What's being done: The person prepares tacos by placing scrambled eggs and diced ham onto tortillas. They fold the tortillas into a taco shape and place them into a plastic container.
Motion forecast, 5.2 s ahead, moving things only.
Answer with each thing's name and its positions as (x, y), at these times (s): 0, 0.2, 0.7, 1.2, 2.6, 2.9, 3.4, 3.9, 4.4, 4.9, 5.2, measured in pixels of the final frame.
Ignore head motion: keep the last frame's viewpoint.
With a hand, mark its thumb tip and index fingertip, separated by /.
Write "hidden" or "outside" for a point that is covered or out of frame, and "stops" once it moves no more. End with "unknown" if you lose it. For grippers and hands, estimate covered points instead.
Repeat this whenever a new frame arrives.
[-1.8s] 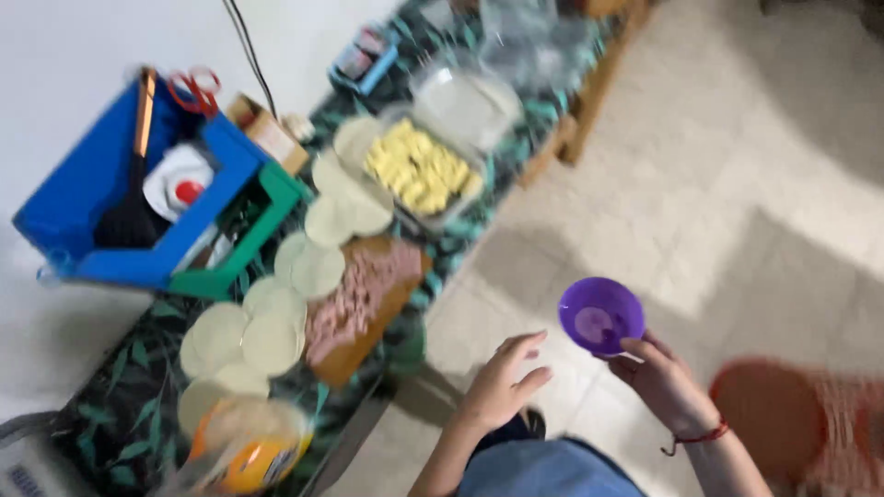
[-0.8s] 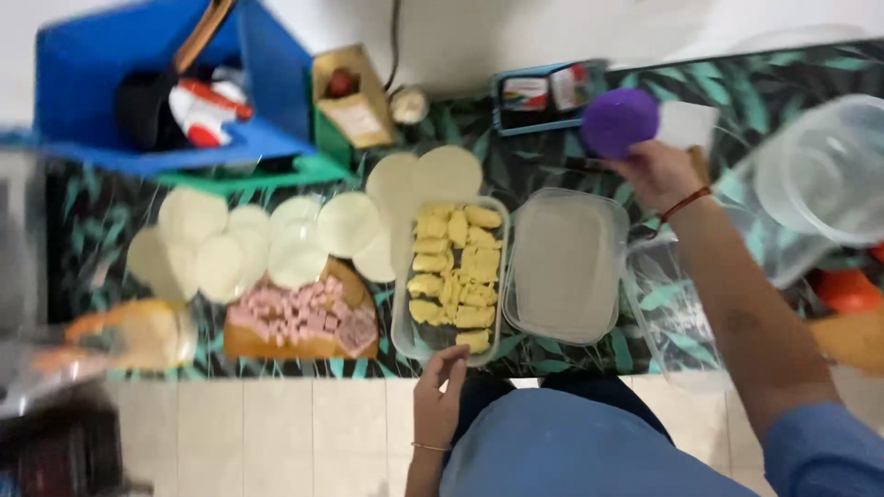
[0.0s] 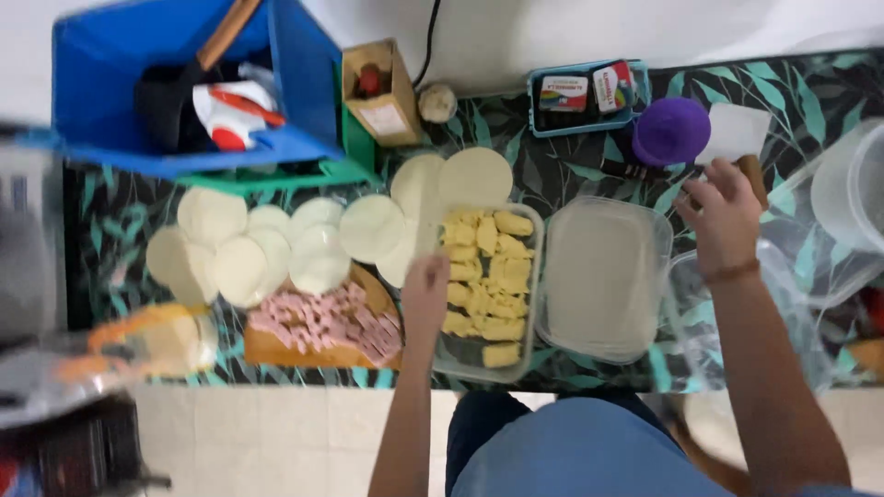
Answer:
round pale tortilla: (418, 182) (418, 182) (422, 184) (488, 212) (383, 327) (360, 365) (386, 403) (389, 397) (402, 381) (393, 380) (387, 397)
chunk of yellow scrambled egg: (500, 355) (500, 355) (500, 355) (500, 355) (500, 355) (500, 355) (491, 355) (500, 353) (372, 357) (332, 404) (331, 425)
left hand: (445, 258)/(449, 272) (441, 170)/(434, 166) (451, 158)/(447, 154) (465, 238)/(477, 228) (371, 296)/(415, 293) (354, 335)/(397, 328) (339, 379)/(378, 359) (329, 378)/(364, 358) (338, 368)/(369, 348) (342, 376)/(368, 356) (338, 392)/(362, 371)
right hand: (693, 180)/(713, 163) (597, 291)/(605, 268) (491, 334)/(495, 315) (477, 236)/(476, 226) (359, 377)/(351, 358) (497, 332)/(490, 336) (497, 350)/(493, 346) (503, 357)/(495, 343) (390, 381)/(379, 361) (344, 425)/(326, 403) (348, 444)/(320, 410)

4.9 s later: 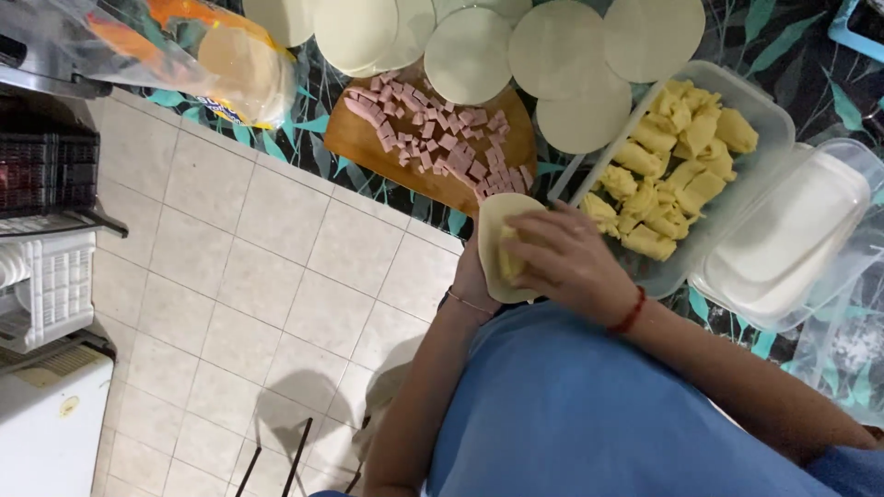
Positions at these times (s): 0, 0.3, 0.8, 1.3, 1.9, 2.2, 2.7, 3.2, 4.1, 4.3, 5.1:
round pale tortilla: (508, 247) (489, 261) (478, 273) (435, 248) (453, 239) (461, 232) (471, 223) (474, 224) (482, 193) (483, 190) (447, 212)
chunk of yellow scrambled egg: (510, 251) (485, 272) (466, 264) (428, 244) (450, 233) (458, 227) (470, 220) (475, 210) (485, 187) (483, 185) (447, 205)
handful of diced ham: hidden (504, 194) (504, 194) (504, 194) (487, 194) (478, 179) (478, 188) (451, 214) (460, 191) (458, 191) (429, 214)
left hand: (458, 218)/(494, 210) (441, 233)/(476, 222) (431, 246)/(462, 235) (394, 230)/(428, 215) (404, 219)/(450, 205) (410, 210)/(458, 198) (417, 195)/(470, 185) (439, 184)/(484, 172) (458, 166)/(486, 150) (477, 185)/(500, 153) (420, 190)/(453, 180)
right hand: (503, 280)/(501, 247) (486, 299)/(478, 250) (466, 291)/(471, 259) (509, 237)/(514, 190) (500, 190)/(491, 175) (494, 186)/(481, 174) (469, 212)/(466, 187) (461, 231)/(446, 209) (472, 252)/(478, 232) (476, 245)/(497, 240) (518, 188)/(522, 163)

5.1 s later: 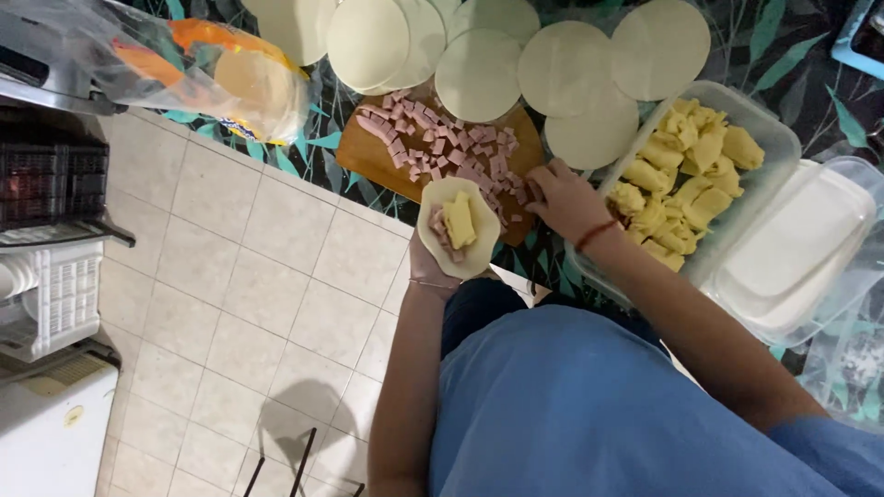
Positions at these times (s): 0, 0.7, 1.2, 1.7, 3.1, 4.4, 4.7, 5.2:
round pale tortilla: (459, 228) (465, 225) (473, 212) (505, 194) (835, 291) (875, 298) outside outside
chunk of yellow scrambled egg: (459, 221) (467, 218) (476, 205) (511, 178) (837, 285) (855, 291) outside (853, 303)
handful of diced ham: (442, 231) (449, 228) (461, 215) (487, 189) (808, 285) (841, 272) outside (839, 284)
left hand: (432, 207)/(464, 196) (432, 203)/(465, 196) (450, 190)/(481, 182) (493, 166)/(524, 161) (825, 239)/(849, 247) outside outside outside/(859, 291)
right hand: (527, 203)/(532, 179) (529, 185)/(534, 172) (477, 211)/(482, 188) (495, 210)/(496, 191) outside outside outside outside

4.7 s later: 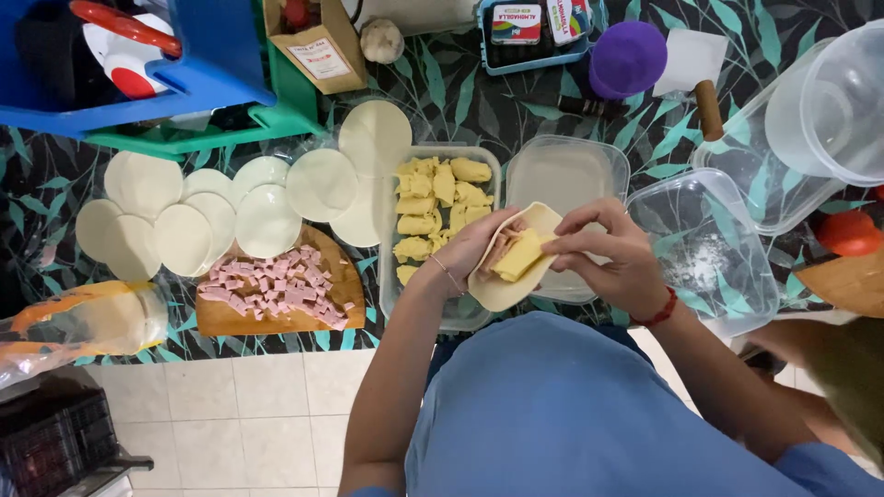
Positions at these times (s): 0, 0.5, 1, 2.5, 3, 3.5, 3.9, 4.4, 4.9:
round pale tortilla: (515, 258) (527, 272) (530, 271) (498, 241) (504, 247) (534, 253) (529, 243) (532, 243) (525, 244)
chunk of yellow scrambled egg: (518, 255) (522, 268) (523, 267) hidden hidden hidden (507, 234) stops
left hand: (529, 197)/(530, 244) (523, 214)/(521, 256) (543, 208)/(548, 241) (499, 244)/(480, 216) (505, 254)/(489, 217) (517, 245)/(511, 227) (498, 264)/(480, 219) (484, 242)/(480, 238) (480, 234)/(480, 238)
right hand: (549, 258)/(549, 248) (540, 262)/(534, 254) (537, 244)/(540, 246) (504, 228)/(512, 214) (513, 240)/(507, 217) (517, 252)/(514, 214) (555, 232)/(554, 209) (554, 236)/(552, 213) (538, 239)/(536, 217)

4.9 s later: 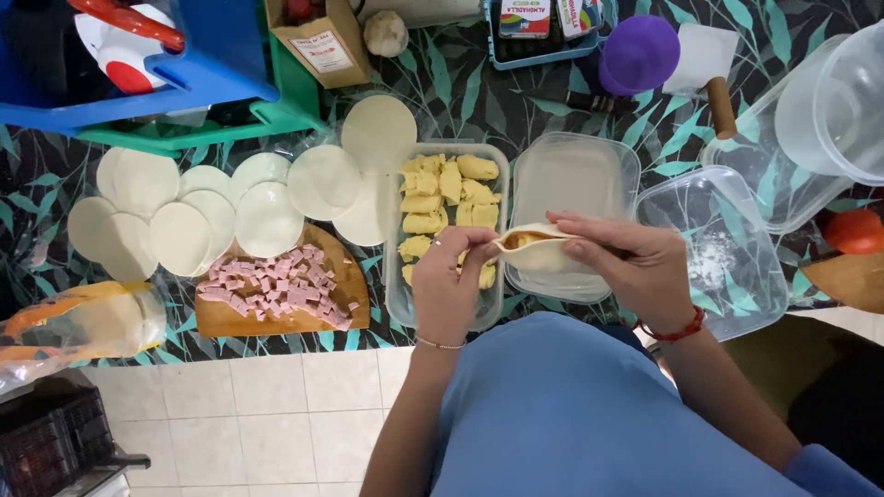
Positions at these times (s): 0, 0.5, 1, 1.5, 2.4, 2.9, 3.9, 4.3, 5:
round pale tortilla: (544, 250) (537, 253) (543, 257) (551, 262) (540, 246) (533, 243) (546, 244) (515, 242) (519, 244)
left hand: (498, 238)/(497, 242) (498, 233)/(497, 243) (511, 236)/(511, 241) (523, 236)/(521, 242) (522, 235)/(518, 206) (506, 225)/(513, 219) (520, 229)/(522, 193) (507, 226)/(486, 211) (496, 222)/(511, 229)
right hand: (558, 245)/(556, 222) (546, 246)/(542, 220) (535, 292)/(532, 214) (538, 279)/(538, 229) (530, 274)/(528, 229) (537, 273)/(534, 230) (536, 256)/(541, 214) (585, 218)/(589, 216) (540, 259)/(551, 276)

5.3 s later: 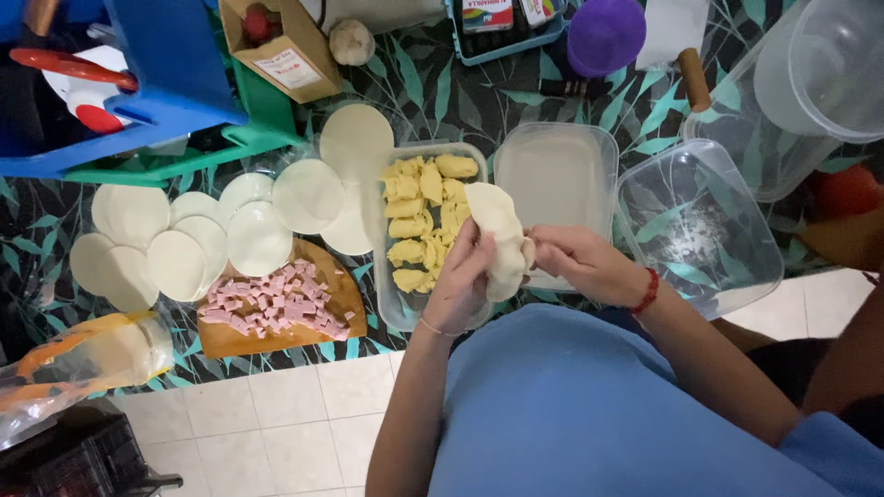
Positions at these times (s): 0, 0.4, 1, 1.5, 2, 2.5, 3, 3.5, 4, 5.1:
round pale tortilla: (499, 242) (480, 224) (471, 230) (484, 221) (496, 220) (515, 238) (508, 240) (504, 242) (510, 250) (517, 236)
left hand: (493, 237)/(501, 204) (499, 248)/(471, 205) (474, 242)/(465, 211) (482, 228)/(481, 203) (522, 247)/(507, 215) (557, 263)/(523, 216) (566, 253)/(539, 223) (542, 266)/(513, 221) (553, 268)/(522, 227) (533, 249)/(508, 215)
right hand: (526, 239)/(545, 266) (532, 236)/(526, 235) (577, 57)/(593, 42) (546, 237)/(507, 196) (554, 243)/(551, 213) (570, 244)/(562, 226) (554, 235)/(552, 229) (555, 235)/(558, 206) (548, 229)/(542, 229) (557, 244)/(569, 262)

